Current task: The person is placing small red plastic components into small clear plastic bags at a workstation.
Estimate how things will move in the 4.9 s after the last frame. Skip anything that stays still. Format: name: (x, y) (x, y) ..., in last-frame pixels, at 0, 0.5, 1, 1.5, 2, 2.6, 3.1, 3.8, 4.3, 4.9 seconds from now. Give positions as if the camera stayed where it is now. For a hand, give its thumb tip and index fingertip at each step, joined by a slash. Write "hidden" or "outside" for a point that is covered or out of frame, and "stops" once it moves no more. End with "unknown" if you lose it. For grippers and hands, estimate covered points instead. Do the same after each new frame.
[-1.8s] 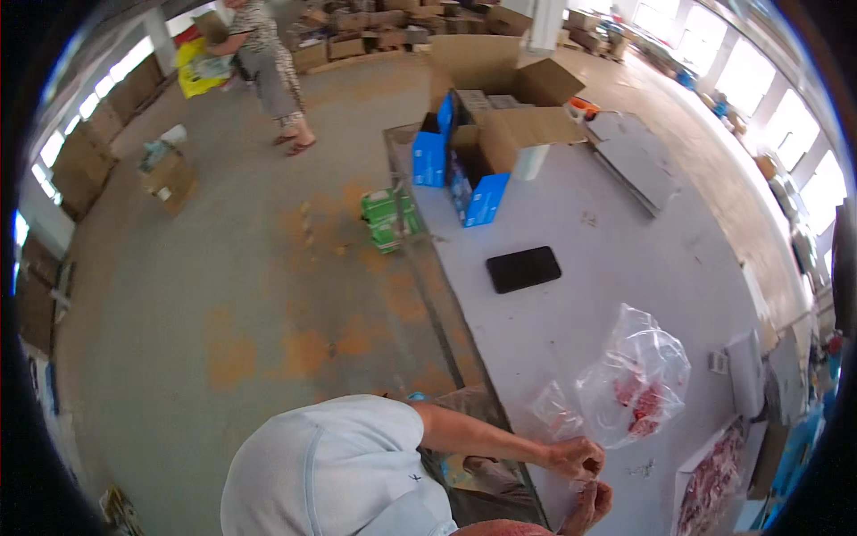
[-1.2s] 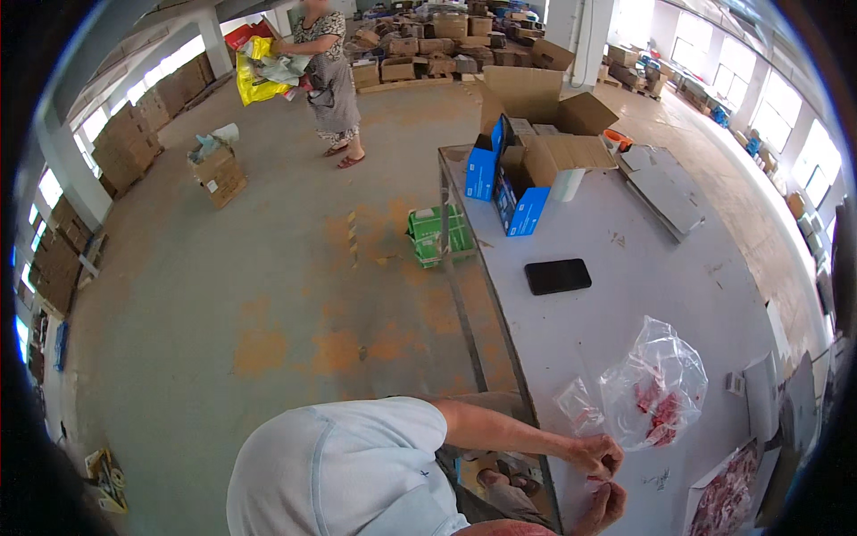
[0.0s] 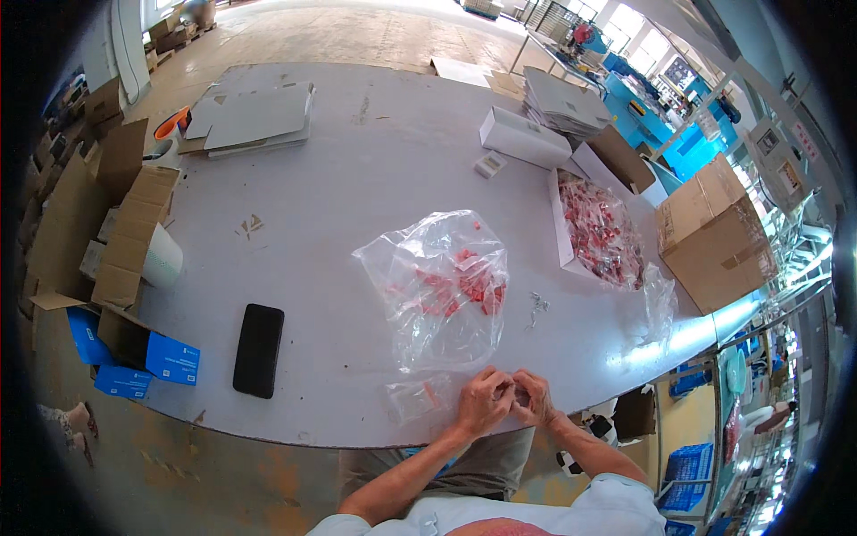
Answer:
small clear zip bag with red parts: (514, 394) (502, 389) hidden hidden hidden hidden (501, 386) (616, 270) hidden hidden
left hand: (510, 387)/(509, 383) (503, 388)/(501, 381) (507, 373)/(506, 369) (513, 355)/(509, 346) (513, 359)/(511, 352) (514, 362)/(515, 357) (496, 378)/(497, 380) (499, 379)/(498, 377) (487, 410)/(488, 407) (410, 418)/(410, 415)
right hand: (506, 398)/(509, 384) (492, 403)/(496, 382) (443, 357)/(430, 346) (513, 396)/(499, 369) (525, 353)/(515, 347) (528, 364)/(521, 354) (507, 385)/(504, 383) (610, 260)/(608, 258) (523, 343)/(519, 340) (470, 379)/(462, 377)

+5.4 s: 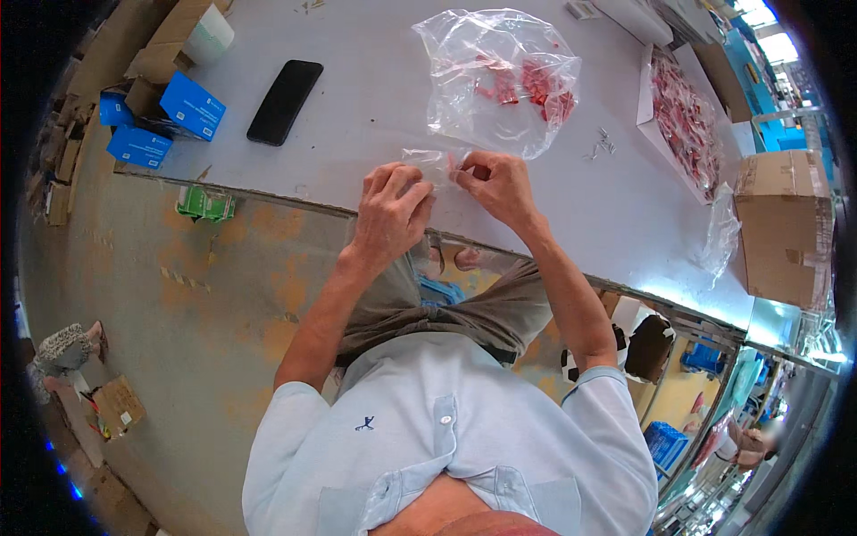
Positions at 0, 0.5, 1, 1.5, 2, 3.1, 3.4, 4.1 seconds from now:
small clear zip bag: hidden hidden (445, 171) (466, 159) (484, 187) (486, 168) (489, 183) (482, 188)
left hand: (427, 199)/(428, 188) (424, 191)/(422, 179) (416, 198)/(416, 190) (420, 184)/(418, 175) (414, 188)/(409, 179) (468, 163)/(465, 166) (467, 191)/(463, 187) (451, 189)/(445, 193)
right hand: (458, 175)/(462, 170) (451, 163)/(463, 163) (449, 172)/(456, 169) (472, 158)/(470, 159) (492, 167)/(490, 168) (502, 151)/(500, 155) (491, 170)/(494, 175) (486, 181)/(490, 173)

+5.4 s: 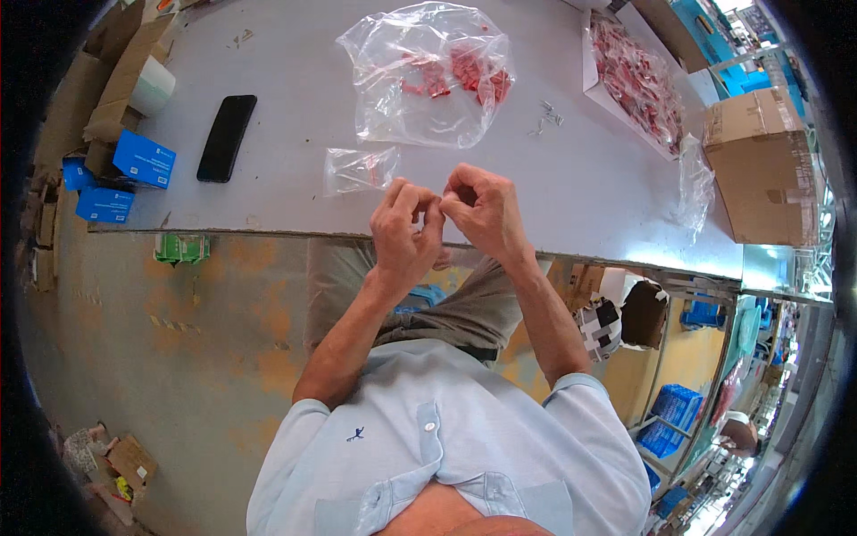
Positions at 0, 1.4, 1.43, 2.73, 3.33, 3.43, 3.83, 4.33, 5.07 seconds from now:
small clear zip bag: (441, 205) (476, 178) (477, 177) (473, 177) (497, 155) (499, 153) (499, 155) (503, 157) (482, 162)
pinch of small metal screws: (552, 114) (552, 114) (552, 114) (551, 118) (555, 146) (541, 151) (515, 163) (509, 165) hidden
left hand: (432, 197)/(427, 201) (470, 189)/(470, 183) (469, 189)/(469, 183) (470, 188)/(469, 184) (489, 166)/(489, 163) (494, 165)/(495, 161) (490, 169)/(492, 164) (493, 177)/(499, 168) (473, 170)/(474, 165)
right hand: (451, 197)/(455, 196) (574, 127)/(571, 120) (572, 126)/(569, 118) (555, 130)/(557, 124) (552, 135)/(552, 137) (545, 143)/(543, 143) (518, 165)/(513, 160) (513, 166)/(518, 156) (494, 105)/(489, 99)

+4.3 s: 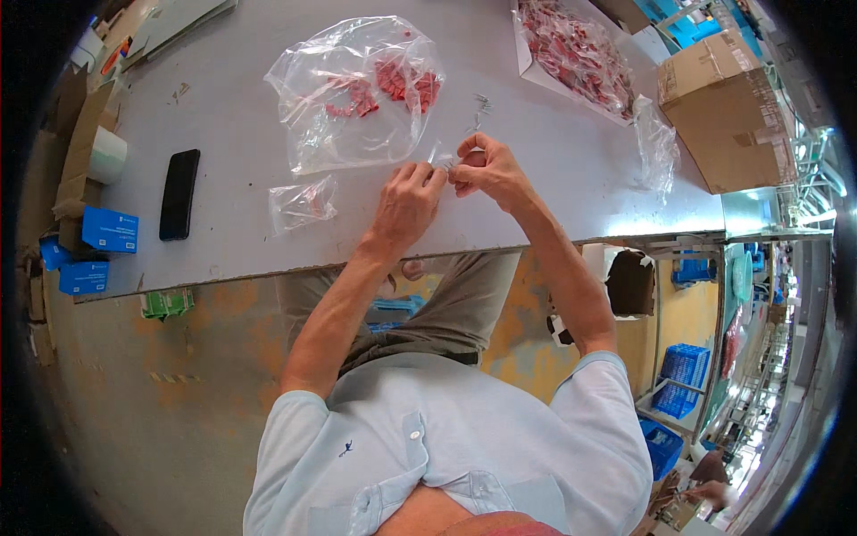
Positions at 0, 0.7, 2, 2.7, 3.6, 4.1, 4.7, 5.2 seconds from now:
small clear zip bag: (441, 161) (419, 170) (406, 160) (423, 147) (427, 149) (403, 177) (424, 176) (408, 163)
pinch of small red plastic parts: hidden hidden (374, 117) (408, 104) (437, 142) hidden hidden hidden
left hand: (435, 183)/(439, 173) (411, 181)/(412, 175) (408, 181)/(410, 176) (428, 173)/(421, 172) (433, 173)/(429, 168) (398, 200)/(401, 193) (421, 200)/(415, 201) (416, 185)/(408, 190)
right hand: (452, 167)/(457, 156) (418, 112)/(413, 106) (379, 125)/(374, 117) (415, 104)/(413, 103) (430, 144)/(425, 139) (414, 129)/(415, 124) (397, 125)/(385, 115) (398, 122)/(397, 123)

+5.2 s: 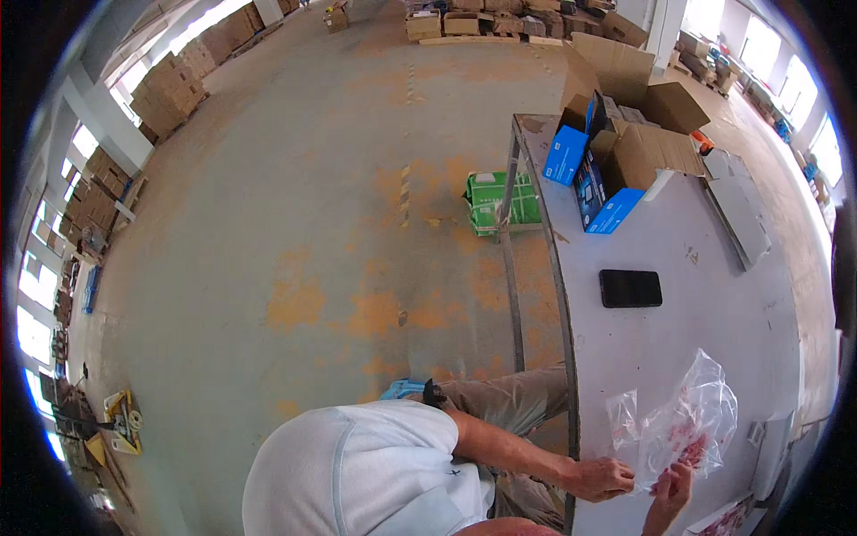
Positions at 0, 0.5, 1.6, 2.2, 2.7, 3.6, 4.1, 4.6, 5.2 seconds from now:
small clear zip bag: (639, 486) (634, 494) (633, 490) (634, 493) (638, 491) (619, 496) (618, 492) (614, 486) (614, 477)
pinch of small red plastic parts: (680, 462) (636, 498) (633, 495) hidden hidden hidden hidden hidden hidden
left hand: (621, 494)/(619, 489) (615, 498)/(618, 494) (613, 501)/(618, 497) (614, 504)/(617, 502) (617, 501)/(619, 496) (612, 493)/(612, 492) (619, 494)/(610, 494) (612, 489)/(605, 486) (609, 481)/(602, 472)
right hand: (668, 473)/(666, 472) (641, 494)/(636, 499) (634, 494)/(640, 490) (631, 498)/(638, 493) (635, 494)/(634, 494) (630, 501)/(624, 497) (627, 493)/(619, 490) (623, 486)/(614, 485) (621, 477)/(620, 471)

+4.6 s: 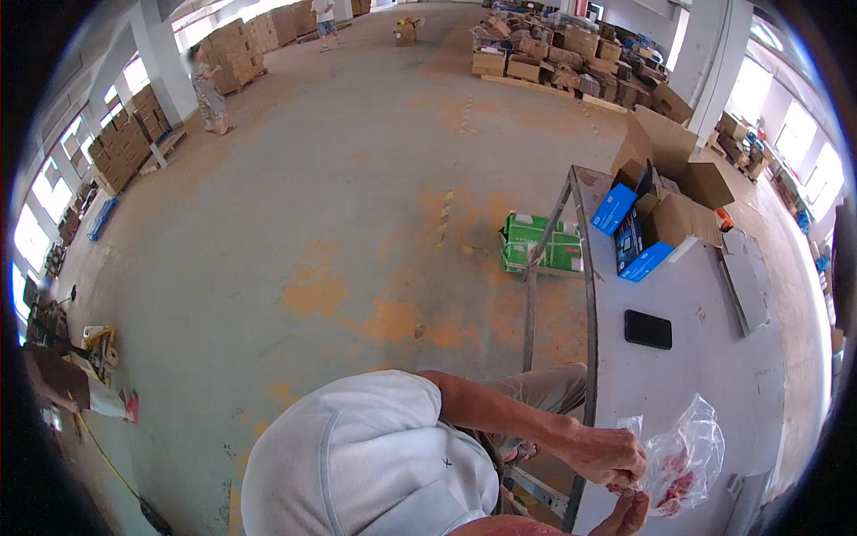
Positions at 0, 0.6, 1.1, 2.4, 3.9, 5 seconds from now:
small clear zip bag: (625, 488) (625, 480) (625, 477) (624, 461) (615, 410) (618, 441)
left hand: (627, 487)/(620, 484) (623, 480)/(617, 473) (621, 476)/(620, 470) (622, 456)/(616, 454) (608, 416)/(603, 410) (620, 432)/(623, 428)
right hand: (632, 491)/(622, 491) (629, 483)/(627, 480) (629, 479)/(629, 476) (629, 459)/(625, 457) (620, 415)/(615, 416) (614, 447)/(615, 447)

